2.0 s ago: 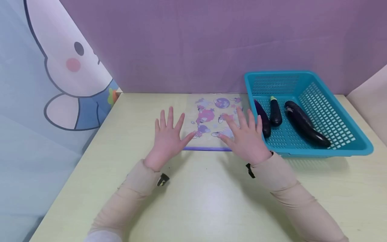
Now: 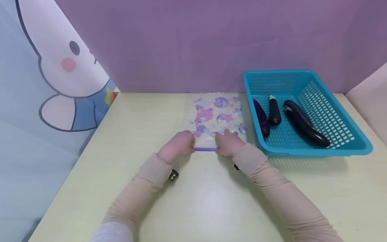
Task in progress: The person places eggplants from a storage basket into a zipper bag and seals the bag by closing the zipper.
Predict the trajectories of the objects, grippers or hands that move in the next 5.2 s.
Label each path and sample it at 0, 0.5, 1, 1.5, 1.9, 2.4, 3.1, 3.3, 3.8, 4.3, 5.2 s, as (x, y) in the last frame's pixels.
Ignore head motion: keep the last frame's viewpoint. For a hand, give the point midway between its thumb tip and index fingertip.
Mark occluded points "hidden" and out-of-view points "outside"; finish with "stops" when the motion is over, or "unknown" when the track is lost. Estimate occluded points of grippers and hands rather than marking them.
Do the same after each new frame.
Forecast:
left hand: (192, 151) (192, 151) (192, 151) (191, 148) (192, 147) (192, 145) (194, 143) (195, 139) (197, 132) (200, 127) (200, 124)
right hand: (215, 144) (216, 145) (217, 147) (217, 146) (215, 143) (213, 133) (212, 126) stops

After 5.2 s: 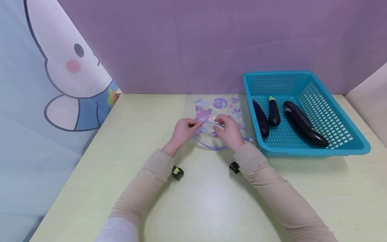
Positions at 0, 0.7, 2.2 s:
right hand: (213, 124) (215, 124) (242, 100)

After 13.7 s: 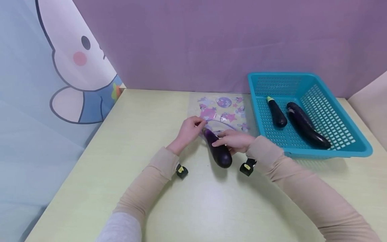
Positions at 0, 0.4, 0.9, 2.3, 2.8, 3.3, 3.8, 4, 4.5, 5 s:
plump purple eggplant: (218, 147) (216, 144) (214, 136) (209, 119) (205, 118) (202, 118) (198, 117) stops
right hand: (214, 140) (210, 138) (210, 133) (208, 116) (208, 117) (203, 123) (202, 122) (202, 122) (202, 122) (202, 128)

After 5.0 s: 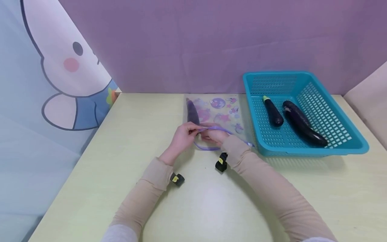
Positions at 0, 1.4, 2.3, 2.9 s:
right hand: (199, 130) (207, 145) (217, 136) (230, 122)

